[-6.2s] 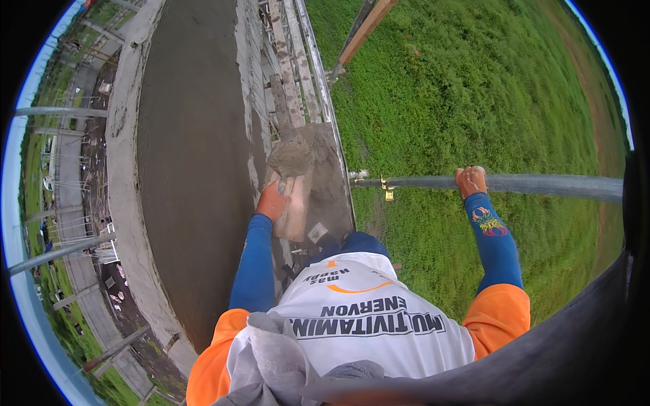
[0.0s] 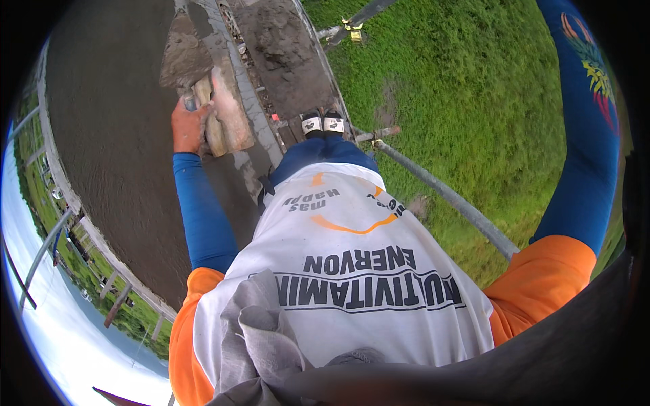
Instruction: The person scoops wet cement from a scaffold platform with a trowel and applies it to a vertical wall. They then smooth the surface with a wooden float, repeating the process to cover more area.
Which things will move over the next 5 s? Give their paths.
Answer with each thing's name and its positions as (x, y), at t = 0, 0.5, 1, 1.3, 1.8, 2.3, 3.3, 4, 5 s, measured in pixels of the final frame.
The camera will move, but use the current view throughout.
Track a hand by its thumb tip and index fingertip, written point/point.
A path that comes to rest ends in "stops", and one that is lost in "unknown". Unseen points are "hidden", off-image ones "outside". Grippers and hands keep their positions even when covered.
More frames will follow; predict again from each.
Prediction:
pointed steel trowel: (185, 61) (181, 63) (175, 59) (168, 54) (169, 41) outside outside outside (193, 2)
wooden float: (223, 110) (219, 111) (216, 102) (211, 92) (206, 79) (208, 36) (205, 19) (219, 33) (213, 37)
left hand: (210, 102)/(204, 96) (207, 105)/(200, 98) (202, 97)/(194, 91) (198, 90)/(191, 83) (195, 74)/(187, 67) (198, 33)/(191, 26) (195, 13)/(187, 10) (208, 27)/(201, 21) (203, 29)/(196, 25)

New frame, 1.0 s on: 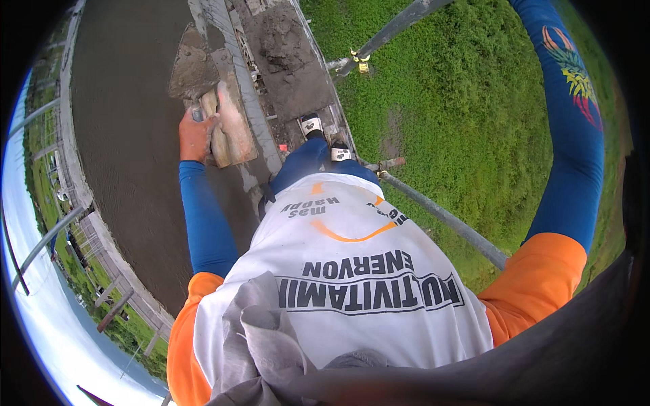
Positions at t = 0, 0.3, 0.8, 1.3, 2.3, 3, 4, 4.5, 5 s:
pointed steel trowel: (193, 73) (186, 68) (188, 55) (206, 18) (207, 7) (224, 16) (212, 21) (219, 25) (219, 18)
wooden float: (229, 120) (225, 110) (220, 97) (224, 55) (222, 39) (234, 54) (229, 58) (232, 62) (232, 54)
left hand: (215, 113)/(208, 106) (212, 106)/(205, 98) (210, 90)/(203, 83) (215, 52)/(209, 45) (214, 32)/(206, 29) (224, 48)/(218, 41) (220, 48)/(213, 44) (223, 54)/(216, 48) (225, 47)/(217, 43)
right hand: outside outside outside (506, 5)/(501, 3) (518, 5)/outside (516, 6)/(513, 2) (519, 7)/(515, 4) (522, 12)/(518, 8) (520, 14)/(516, 11)

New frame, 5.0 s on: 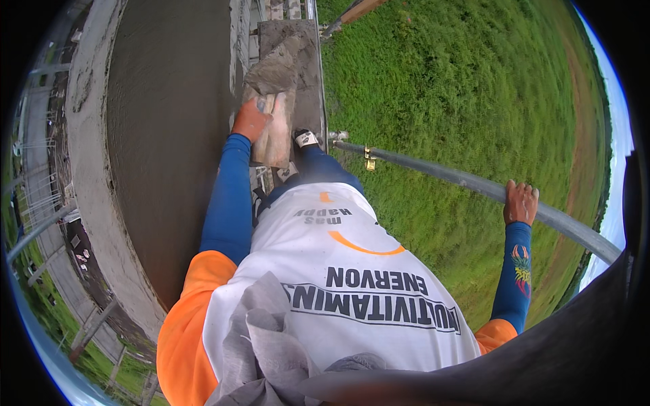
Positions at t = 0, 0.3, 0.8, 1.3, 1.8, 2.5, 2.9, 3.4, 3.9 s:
pointed steel trowel: (271, 74) (273, 71) (272, 74) (276, 77) (273, 98) (261, 125) (258, 138) (257, 133) (279, 97)
wooden float: (273, 125) (273, 123) (272, 122) (274, 125) (289, 133) (282, 146) (279, 154) (280, 150) (299, 112)
left hand: (270, 115)/(259, 101) (268, 113)/(258, 95) (269, 111)/(262, 100) (271, 114)/(263, 103) (284, 127)/(274, 124) (278, 145)/(271, 147) (275, 155)/(267, 156) (276, 151)/(270, 152) (297, 118)/(287, 121)
right hand: (515, 192)/(515, 189) (514, 193)/(513, 188) (515, 201)/(513, 196) (511, 211)/(512, 197) (318, 140)/(320, 147) (317, 146)/(318, 144) (318, 147)/(322, 143) (326, 126)/(331, 128) (301, 123)/(306, 124)

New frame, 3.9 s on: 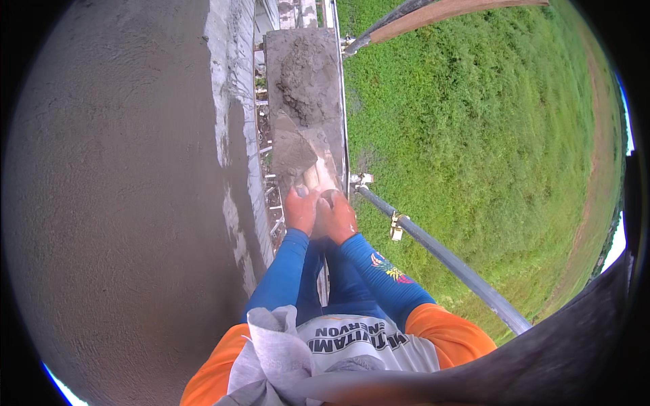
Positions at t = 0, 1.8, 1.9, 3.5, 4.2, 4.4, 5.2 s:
pointed steel trowel: (294, 157) (477, 68) (468, 63) hidden hidden hidden hidden
wooden float: (320, 181) (310, 128) (316, 128) outside hidden hidden outside
left hand: (318, 189)/(305, 188) (333, 138)/(329, 137) (337, 136)/(335, 136) unknown
right hand: (322, 202)/(328, 200) (431, 162)/(441, 167) (423, 165)/(432, 168) unknown

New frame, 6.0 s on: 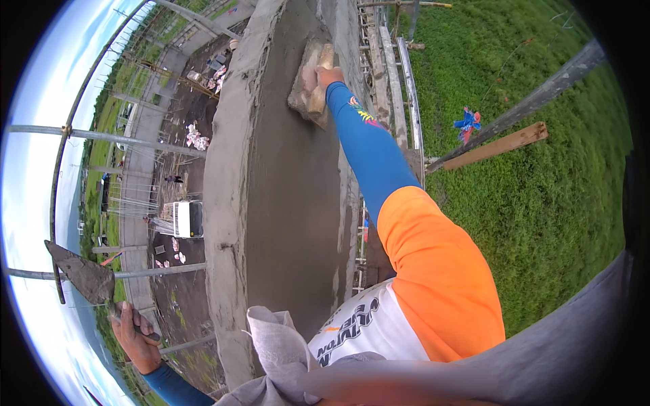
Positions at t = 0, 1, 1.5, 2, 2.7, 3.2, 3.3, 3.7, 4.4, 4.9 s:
pointed steel trowel: (88, 278) (100, 274) (98, 298) (100, 275) (98, 283) (103, 276) (107, 275) (105, 278) (93, 262) (79, 267)
wooden float: (313, 81) (332, 187) (285, 124) (336, 221) (335, 154) (346, 131) (348, 143) (332, 172) (331, 198) (330, 217)
left hand: (123, 304)/(127, 308) (131, 304)/(136, 304) (132, 323)/(135, 322) (129, 304)/(132, 305) (125, 310)/(131, 317) (131, 303)/(135, 314) (136, 307)/(139, 318) (133, 313)/(137, 325) (113, 292)/(120, 298) (105, 296)/(111, 307)
right hand: (312, 65)/(327, 69) (331, 174)/(336, 177) (279, 87)/(285, 89) (335, 212)/(341, 212) (336, 141)/(338, 144) (346, 112)/(345, 119) (348, 130)/(348, 138) (329, 156)/(334, 162) (332, 183)/(336, 194) (336, 202)/(331, 212)

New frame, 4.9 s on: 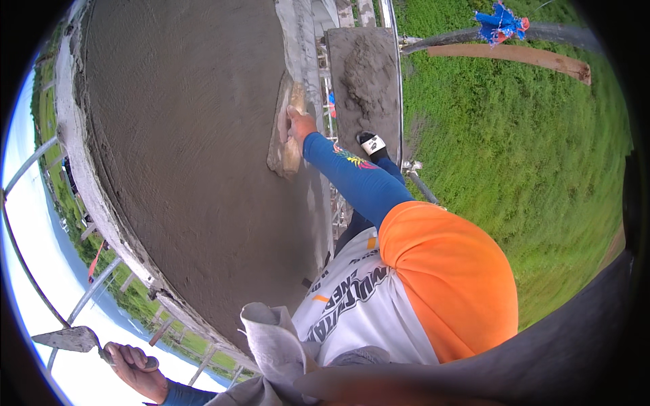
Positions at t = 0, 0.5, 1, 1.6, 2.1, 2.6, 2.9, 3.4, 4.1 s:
pointed steel trowel: (74, 340) (92, 351) (92, 351) (108, 373) (92, 361) (90, 377) (103, 377) (109, 377) (159, 365)
wooden float: (287, 125) (256, 47) (301, 185) (209, 66) (289, 98) (199, 129) outside (311, 41) (104, 316)
left hand: (104, 344)/(115, 349) (123, 352)/(134, 359) (122, 352)/(130, 357) (135, 366)/(141, 365) (123, 360)/(124, 355) (121, 375)/(120, 368) (135, 376)/(137, 372) (141, 376)/(139, 368) (118, 387)/(126, 373)
right hand: (291, 105)/(288, 117) outside (301, 165)/(300, 175) (196, 36)/(212, 34) (286, 80)/(293, 88) (189, 126)/(206, 98) outside (302, 30)/(327, 24) unknown

